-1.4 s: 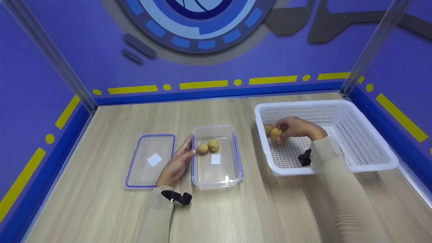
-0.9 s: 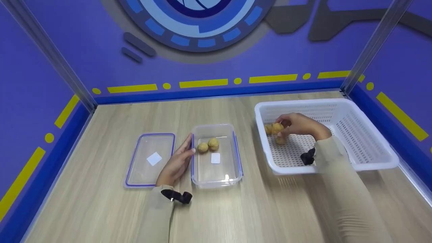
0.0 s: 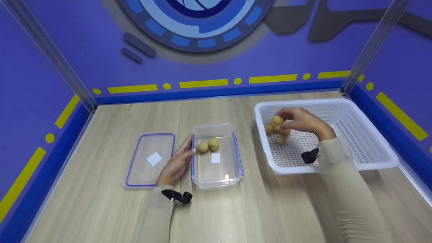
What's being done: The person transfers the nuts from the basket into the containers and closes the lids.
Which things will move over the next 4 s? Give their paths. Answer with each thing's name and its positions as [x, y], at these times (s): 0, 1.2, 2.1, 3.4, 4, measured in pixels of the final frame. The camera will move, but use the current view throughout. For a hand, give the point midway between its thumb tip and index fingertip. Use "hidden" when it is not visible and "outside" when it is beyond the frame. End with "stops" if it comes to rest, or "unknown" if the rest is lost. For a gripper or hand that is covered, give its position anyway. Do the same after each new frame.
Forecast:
walnut: [276, 122] [260, 119] [238, 123] [214, 138] [206, 144]
right hand: [278, 126] [262, 124] [240, 128] [217, 142] [210, 148]

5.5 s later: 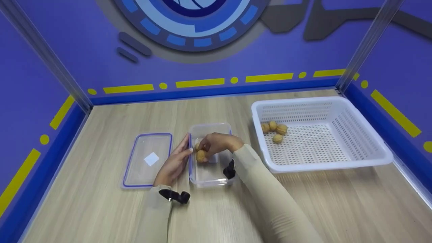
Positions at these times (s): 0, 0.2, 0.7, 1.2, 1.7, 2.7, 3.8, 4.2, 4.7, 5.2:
right hand: [204, 158] [204, 160] [205, 161] [207, 158] [209, 155] [215, 144] [233, 132] [243, 127] [256, 123] [271, 120]

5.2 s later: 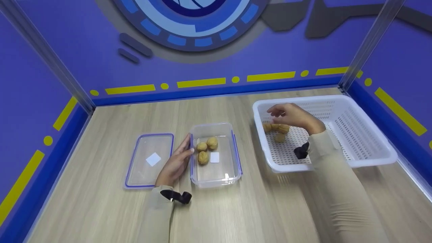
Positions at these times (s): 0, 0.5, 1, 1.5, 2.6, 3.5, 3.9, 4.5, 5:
walnut: [284, 129] [284, 129] [284, 129] [284, 129] [283, 135] [284, 133] [284, 131] [278, 126] [273, 125]
right hand: [272, 120] [282, 122] [285, 125] [285, 130] [286, 138] [287, 136] [286, 134] [280, 129] [275, 129]

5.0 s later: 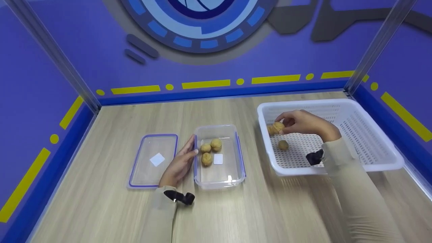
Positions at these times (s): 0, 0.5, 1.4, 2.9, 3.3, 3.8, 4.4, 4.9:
walnut: [278, 128] [270, 127] [252, 126] [223, 138] [219, 142] [216, 146] [215, 149] [215, 152]
right hand: [280, 131] [272, 131] [255, 130] [226, 142] [223, 146] [220, 149] [219, 152] [218, 154]

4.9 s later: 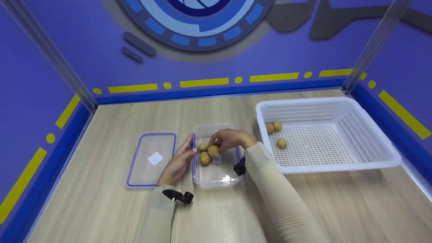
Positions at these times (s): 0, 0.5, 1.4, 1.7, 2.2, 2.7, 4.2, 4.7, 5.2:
right hand: [217, 153] [217, 155] [218, 157] [218, 157] [218, 156] [218, 149] [250, 121] [264, 120] [274, 125]

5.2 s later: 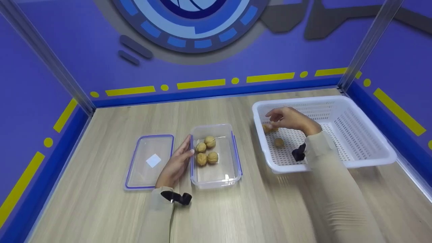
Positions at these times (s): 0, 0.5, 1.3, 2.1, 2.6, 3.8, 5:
walnut: [279, 142] [279, 142] [279, 142] [278, 143] [278, 140] [273, 129] [250, 123]
right hand: [270, 125] [277, 132] [278, 143] [281, 146] [279, 144] [276, 133] [252, 127]

